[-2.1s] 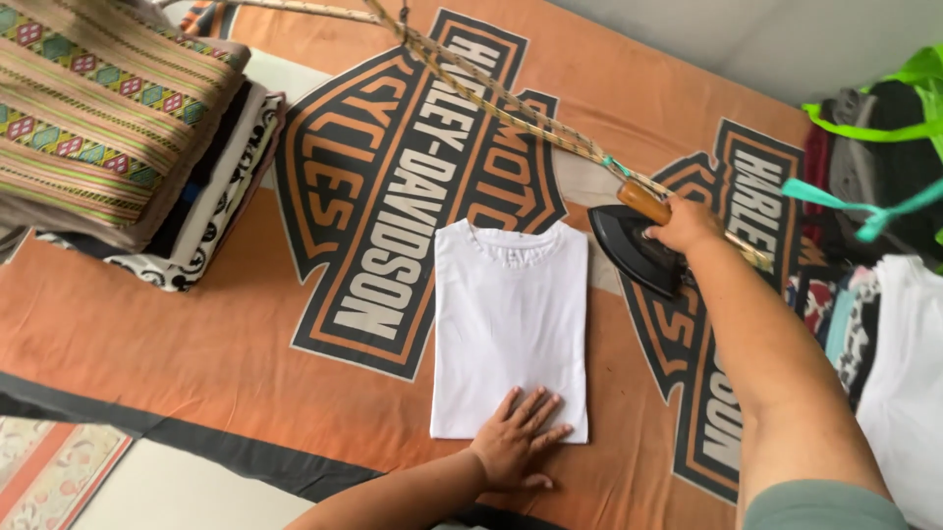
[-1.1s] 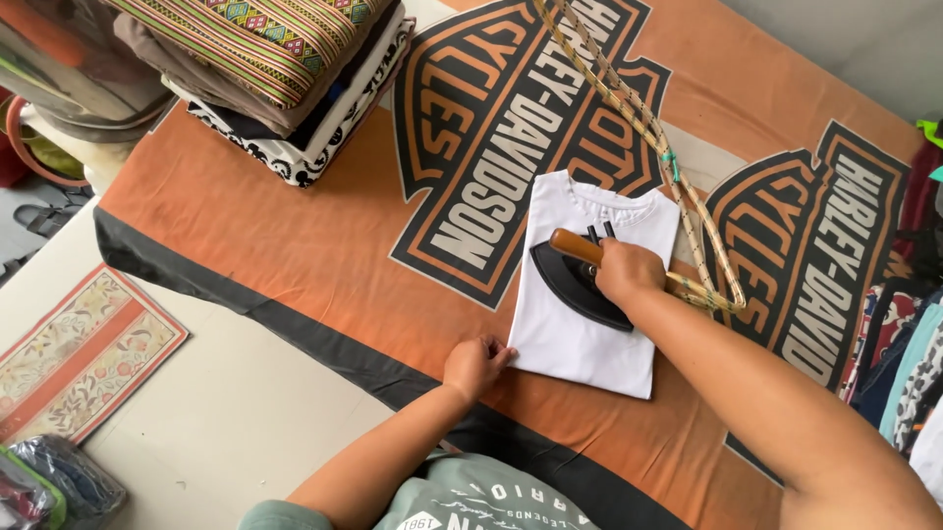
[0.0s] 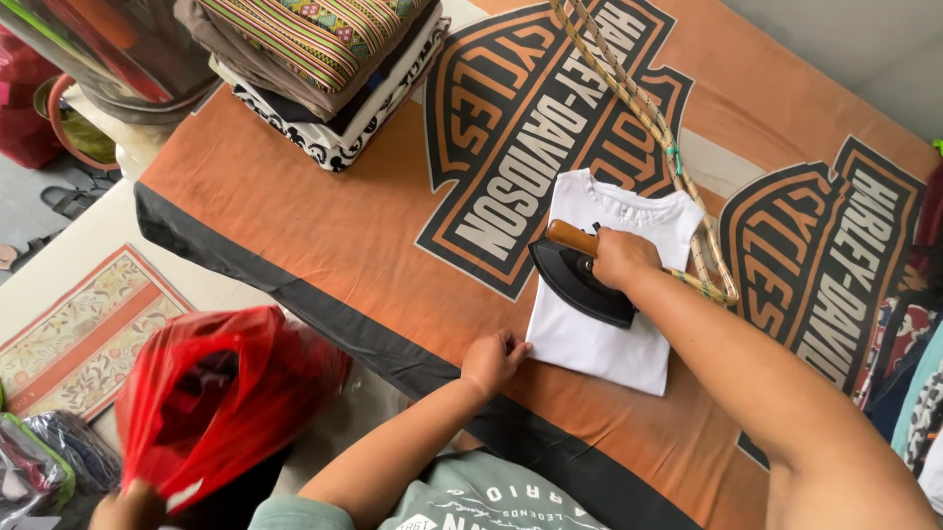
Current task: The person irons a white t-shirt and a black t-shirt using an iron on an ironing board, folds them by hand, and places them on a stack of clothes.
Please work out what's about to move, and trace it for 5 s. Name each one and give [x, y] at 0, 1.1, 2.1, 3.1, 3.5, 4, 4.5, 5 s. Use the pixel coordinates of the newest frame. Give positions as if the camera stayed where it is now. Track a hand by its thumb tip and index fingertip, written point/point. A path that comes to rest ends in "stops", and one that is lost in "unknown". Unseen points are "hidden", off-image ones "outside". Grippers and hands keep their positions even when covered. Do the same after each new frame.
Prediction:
black iron with wooden handle: [588, 271] [640, 294] [694, 230] [616, 329] [606, 343] [570, 342] [637, 340] [675, 238]
left hand: [529, 346]/[515, 351] [479, 362]/[477, 371] [532, 342]/[522, 350] [519, 343]/[507, 339] [443, 338]/[438, 332] [421, 341]/[414, 333] [433, 345]/[427, 338] [461, 347]/[460, 345]
right hand: [603, 257]/[602, 245] [661, 288]/[664, 281] [719, 219]/[728, 220] [638, 334]/[633, 302] [623, 353]/[617, 317] [586, 350]/[583, 326] [663, 335]/[662, 310] [703, 233]/[710, 237]

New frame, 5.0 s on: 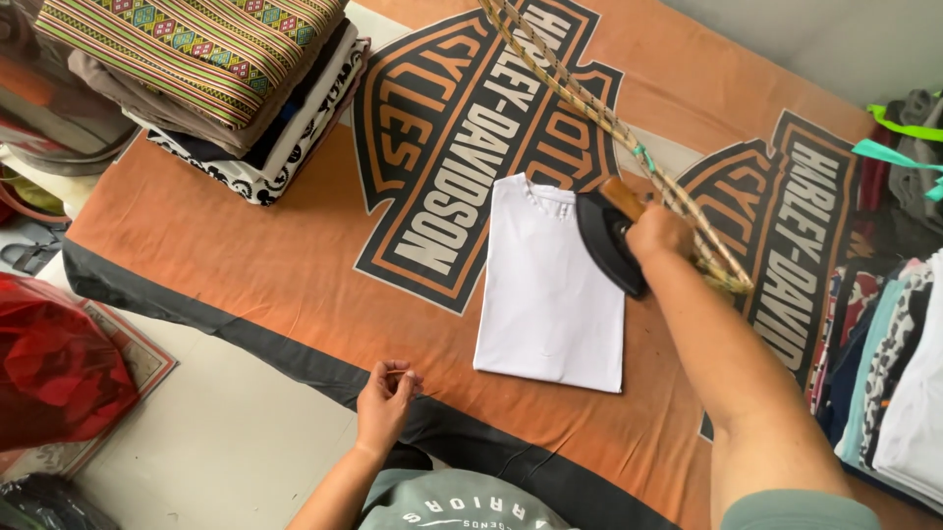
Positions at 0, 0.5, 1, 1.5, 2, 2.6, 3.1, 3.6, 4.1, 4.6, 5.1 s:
black iron with wooden handle: [620, 236] [673, 227] [682, 228] [683, 230] [690, 235] stops
folded white t-shirt: [554, 287] [554, 287] [554, 287] [554, 287] [559, 284] [536, 326] [534, 330] [530, 327] [541, 371] [748, 498] outside
left hand: [409, 372]/[409, 370] [462, 369]/[461, 362] [478, 359]/[473, 346] [491, 350]/[482, 345] [493, 340]/[480, 324] [461, 371]/[460, 353] [462, 353]/[460, 313] [468, 327]/[463, 316] [483, 360]/[474, 310] [678, 444]/[659, 368] outside
right hand: [644, 228]/[652, 231] [694, 215]/[706, 220] [706, 217]/[715, 219] [680, 215]/[701, 202] [603, 343]/[624, 337] [582, 388]/[591, 379] [582, 378]/[591, 362] [585, 360]/[597, 356] [605, 392]/[615, 373] [854, 503]/[849, 470] outside

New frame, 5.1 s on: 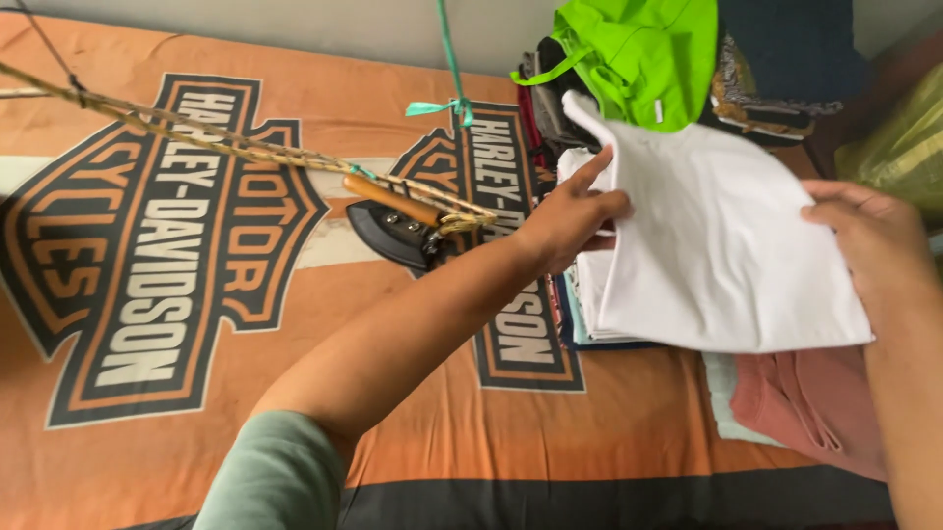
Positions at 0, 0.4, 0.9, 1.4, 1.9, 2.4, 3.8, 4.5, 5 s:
folded white t-shirt: [718, 238] [655, 240] [665, 242] [653, 239] [644, 241] stops
left hand: [625, 206]/[608, 151] [622, 242]/[592, 212] [634, 276]/[588, 225] [622, 305]/[583, 254] [626, 318]/[584, 261] [622, 342]/[573, 291] outside outside outside
right hand: [804, 215]/[803, 187] [733, 251]/[735, 235] [738, 263]/[742, 240] [719, 287]/[729, 265] [682, 183]/[688, 170] [614, 234]/[665, 189] outside outside outside

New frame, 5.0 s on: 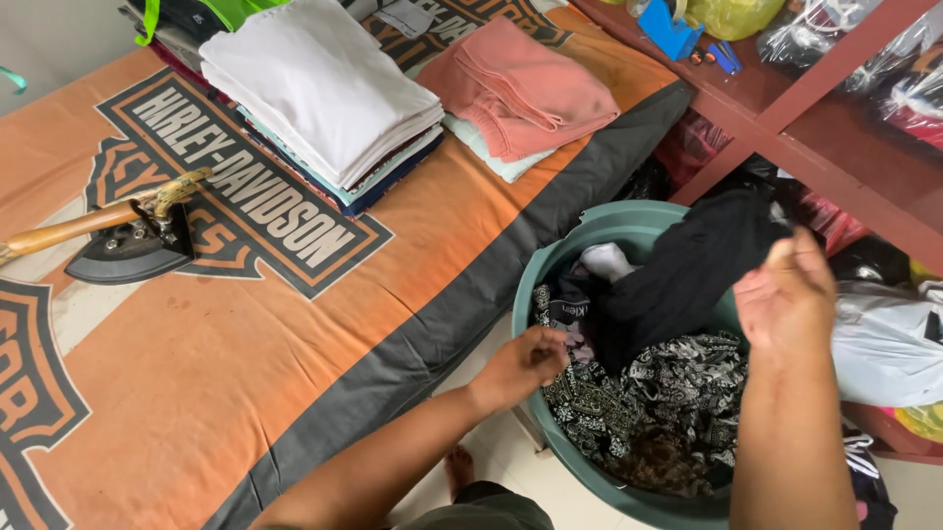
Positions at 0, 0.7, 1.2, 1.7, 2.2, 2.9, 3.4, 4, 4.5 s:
black t-shirt: [685, 272] [600, 279] [265, 289] [141, 438] [140, 430] outside outside outside outside
left hand: [564, 363]/[565, 340] [463, 229]/[480, 219] outside [119, 471]/[67, 476] [122, 513]/[116, 518] [66, 438]/[39, 430] outside outside outside
right hand: [770, 257]/[787, 250] [845, 224]/[859, 234] [580, 86]/[566, 86] [276, 346]/[278, 329] [248, 379]/[263, 367] [80, 395]/[48, 354] [3, 430]/outside [83, 377]/[81, 369] outside

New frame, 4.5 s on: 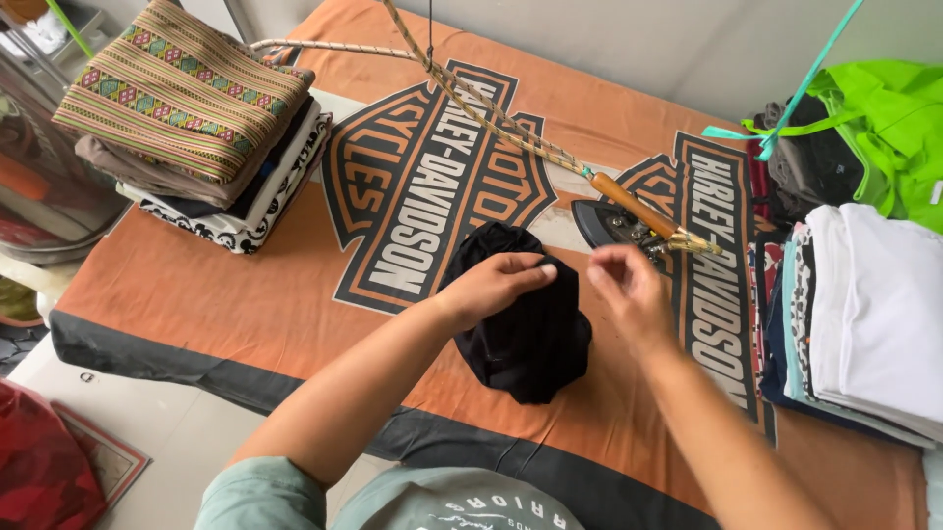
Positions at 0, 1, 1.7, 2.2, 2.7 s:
black t-shirt: [523, 324] [495, 309] [503, 314] [506, 173] [434, 281]
left hand: [557, 274]/[565, 280] [449, 279]/[466, 246] [429, 260]/[435, 266] [410, 49]/[414, 64] [409, 346]/[413, 327]
right hand: [586, 274]/[587, 264] [615, 307]/[617, 312] [671, 278]/[682, 293] [758, 136]/[791, 124] [599, 345]/[606, 322]

